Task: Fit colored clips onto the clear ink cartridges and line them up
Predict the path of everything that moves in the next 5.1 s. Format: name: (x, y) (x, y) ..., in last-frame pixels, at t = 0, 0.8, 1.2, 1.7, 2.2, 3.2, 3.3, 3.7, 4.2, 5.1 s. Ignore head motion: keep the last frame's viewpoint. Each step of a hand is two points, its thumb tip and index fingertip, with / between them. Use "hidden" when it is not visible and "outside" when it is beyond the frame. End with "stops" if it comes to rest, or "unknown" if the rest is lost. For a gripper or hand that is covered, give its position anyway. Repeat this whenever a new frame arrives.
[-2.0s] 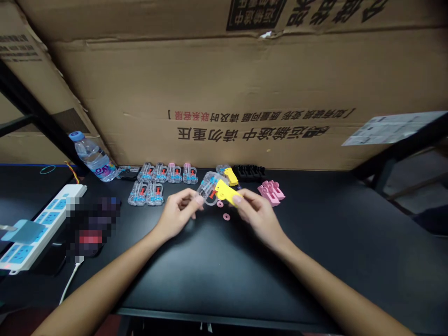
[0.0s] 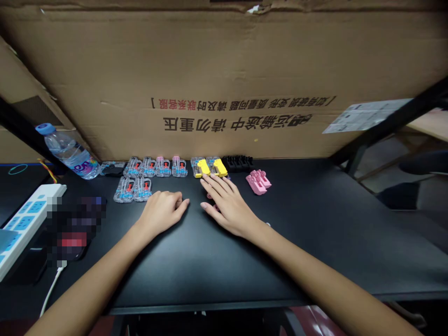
clear cartridge with pink tip: (179, 167) (184, 187) (186, 199) (185, 198) (180, 196) (184, 205) stops
pink plastic clip: (255, 184) (255, 184) (255, 184) (255, 184) (249, 181) (199, 202) (199, 202) (196, 202) (199, 207) (201, 210)
small pink ring: (216, 207) (216, 207) (216, 207) (216, 207) (216, 207) (210, 214) (210, 213) (211, 214) (209, 205) (208, 204)
left hand: (187, 200)/(178, 209) (188, 201)/(187, 200) (193, 207)/(192, 197) (189, 202)/(190, 191) (186, 195)/(184, 185) (200, 215)/(199, 193) (200, 215)/(198, 192) (200, 215)/(198, 193) (202, 218)/(203, 195) (202, 220)/(208, 198)
right hand: (202, 204)/(197, 180) (224, 187)/(219, 179) (232, 182)/(226, 179) (262, 166)/(262, 171) (246, 173)/(252, 185) (211, 213)/(208, 214) (212, 213)/(207, 213) (211, 216)/(209, 215) (206, 204)/(206, 203) (206, 208)/(212, 198)

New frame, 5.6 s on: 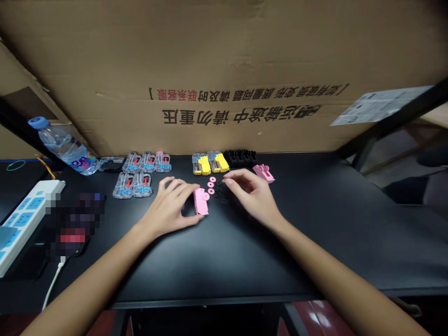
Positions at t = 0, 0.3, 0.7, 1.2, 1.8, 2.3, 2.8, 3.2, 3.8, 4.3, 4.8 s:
clear cartridge with pink tip: (184, 202) (184, 202) (184, 202) (184, 202) (184, 202) (184, 202) (184, 202) (184, 200) (182, 198) (181, 196) (178, 191)
pink plastic clip: (201, 202) (198, 199) (204, 201) (200, 203) (205, 197) (194, 189) (193, 191) (201, 201) (202, 198) (215, 190) (220, 192)
left hand: (202, 213)/(203, 189) (197, 210)/(199, 187) (200, 213)/(204, 185) (198, 217)/(205, 188) (201, 216)/(209, 189) (191, 191)/(192, 184) (191, 190)/(192, 187) (201, 202)/(203, 198) (201, 199)/(201, 194) (190, 189)/(190, 182) (180, 198)/(177, 180)
right hand: (224, 181)/(223, 180) (212, 198)/(205, 193) (209, 198)/(204, 198) (212, 203)/(204, 196) (213, 198)/(216, 197) (211, 199)/(205, 192) (212, 197)/(205, 196) (209, 199)/(207, 198) (210, 197)/(210, 184) (215, 195)/(213, 183) (216, 195)/(218, 185)

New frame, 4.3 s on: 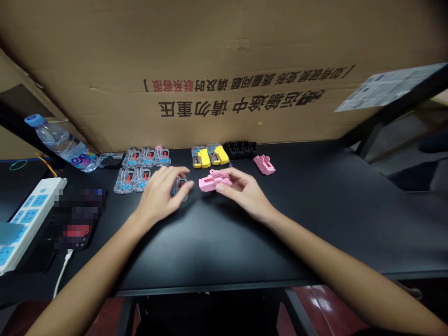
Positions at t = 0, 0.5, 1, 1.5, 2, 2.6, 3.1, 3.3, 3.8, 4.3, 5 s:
clear cartridge with pink tip: (180, 189) (178, 184) (186, 183) (193, 183) (195, 190) (193, 189) (194, 191) (196, 192) (198, 193) (197, 194) (195, 184)
pink plastic clip: (214, 182) (219, 184) (214, 195) (216, 186) (209, 189) (209, 189) (209, 192) (209, 191) (209, 193) (209, 192) (207, 187)
left hand: (189, 181)/(189, 175) (180, 192)/(177, 173) (189, 180)/(185, 177) (196, 180)/(192, 182) (200, 185)/(196, 187) (195, 183)/(191, 187) (195, 183)/(193, 189) (198, 184)/(195, 189) (199, 187)/(196, 191) (201, 187)/(197, 188) (205, 192)/(199, 191)
right hand: (214, 186)/(212, 175) (215, 187)/(217, 177) (208, 203)/(204, 194) (209, 192)/(209, 182) (208, 187)/(200, 183) (209, 188)/(201, 181) (205, 192)/(197, 185) (206, 190)/(198, 184) (206, 192)/(199, 187) (204, 191)/(198, 189) (210, 185)/(205, 188)

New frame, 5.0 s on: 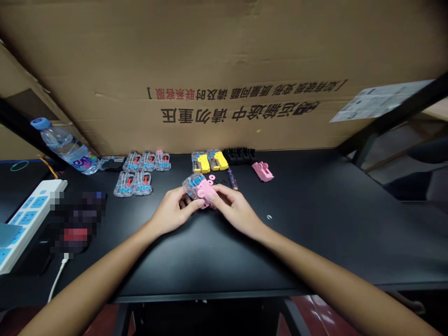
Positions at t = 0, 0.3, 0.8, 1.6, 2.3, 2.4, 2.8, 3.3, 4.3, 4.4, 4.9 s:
clear cartridge with pink tip: (195, 189) (200, 182) (197, 183) (183, 177) (177, 171) (178, 170) (182, 164) stops
pink plastic clip: (206, 192) (211, 188) (206, 191) (188, 181) (183, 174) (183, 173) (186, 169) (188, 164) stops
pink plastic clip: (263, 171) (263, 171) (263, 171) (263, 171) (263, 171) (263, 171) (264, 162) (243, 168) (213, 208) stops
left hand: (204, 197)/(198, 196) (198, 189)/(195, 192) (201, 195)/(194, 204) (190, 195)/(188, 195) (186, 192)/(189, 190) (185, 192)/(188, 190) (186, 191)/(192, 188) (183, 187)/(185, 171) (145, 172)/(139, 173) (129, 172)/(120, 174) (120, 178)/(114, 178)
right hand: (210, 190)/(204, 193) (212, 188)/(208, 193) (207, 194)/(204, 202) (208, 198)/(202, 198) (261, 157)/(255, 155) (266, 154)/(260, 152) (254, 165)/(259, 165) (235, 172)/(232, 166) (206, 201)/(203, 200) stops

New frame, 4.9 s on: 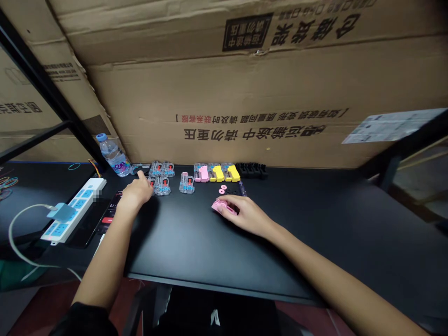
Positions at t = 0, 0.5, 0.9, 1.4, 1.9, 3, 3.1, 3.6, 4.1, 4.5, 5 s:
pink plastic clip: (222, 206) (226, 201) (221, 199) (207, 200) (206, 199) (211, 206) (210, 206) (211, 209) (209, 201) stops
small pink ring: (221, 191) (221, 191) (221, 191) (221, 191) (215, 206) (218, 201) (218, 201) (219, 203) (212, 197) hidden hidden
small pink ring: (224, 187) (224, 187) (224, 187) (224, 187) (224, 187) (224, 187) (224, 187) (224, 187) (224, 187) (222, 191) (220, 197)
left hand: (147, 180)/(142, 180) (191, 190)/(192, 186) (213, 210)/(214, 186) (211, 211)/(212, 187) (210, 212)/(212, 188) (216, 219)/(220, 194) (216, 219)/(220, 194) (217, 220)/(221, 194) (211, 211)/(213, 191) (211, 213)/(211, 193) (211, 211)/(208, 190)
right hand: (218, 206)/(215, 207) (221, 203)/(218, 199) (218, 201)/(214, 192) (225, 197)/(219, 191) (216, 210)/(211, 210) (216, 203)/(221, 198) (216, 204)/(221, 197) (216, 203)/(223, 198) (224, 196)/(220, 189) (218, 206)/(211, 203) (220, 210)/(213, 210)

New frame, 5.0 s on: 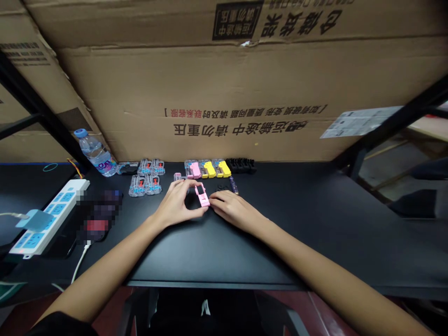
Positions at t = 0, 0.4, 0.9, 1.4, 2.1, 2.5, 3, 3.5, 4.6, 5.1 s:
clear cartridge with pink tip: (178, 177) (178, 177) (178, 177) (178, 177) (178, 177) (178, 177) (178, 177) (182, 188) (196, 188) (196, 184)
pink plastic clip: (202, 196) (204, 200) (207, 203) (205, 206) (206, 205) (205, 205) (210, 204) (217, 192) (219, 193) (215, 190)
small pink ring: (212, 194) (211, 199) (215, 199) (214, 202) (214, 203) (213, 204) hidden hidden hidden hidden
left hand: (204, 208)/(200, 187) (205, 213)/(205, 190) (208, 214)/(213, 194) (203, 209)/(211, 198) (202, 199)/(211, 205) (205, 204)/(212, 201) (212, 217)/(213, 195) (189, 195)/(184, 174) (201, 193)/(198, 174) (200, 189)/(199, 182)
right hand: (213, 206)/(205, 206) (214, 201)/(208, 202) (215, 201)/(209, 191) (215, 203)/(209, 199) (213, 204)/(213, 203) (212, 203)/(210, 206) (209, 203)/(200, 201) (214, 191)/(210, 194) (219, 185)/(212, 192) (215, 197)/(210, 185)

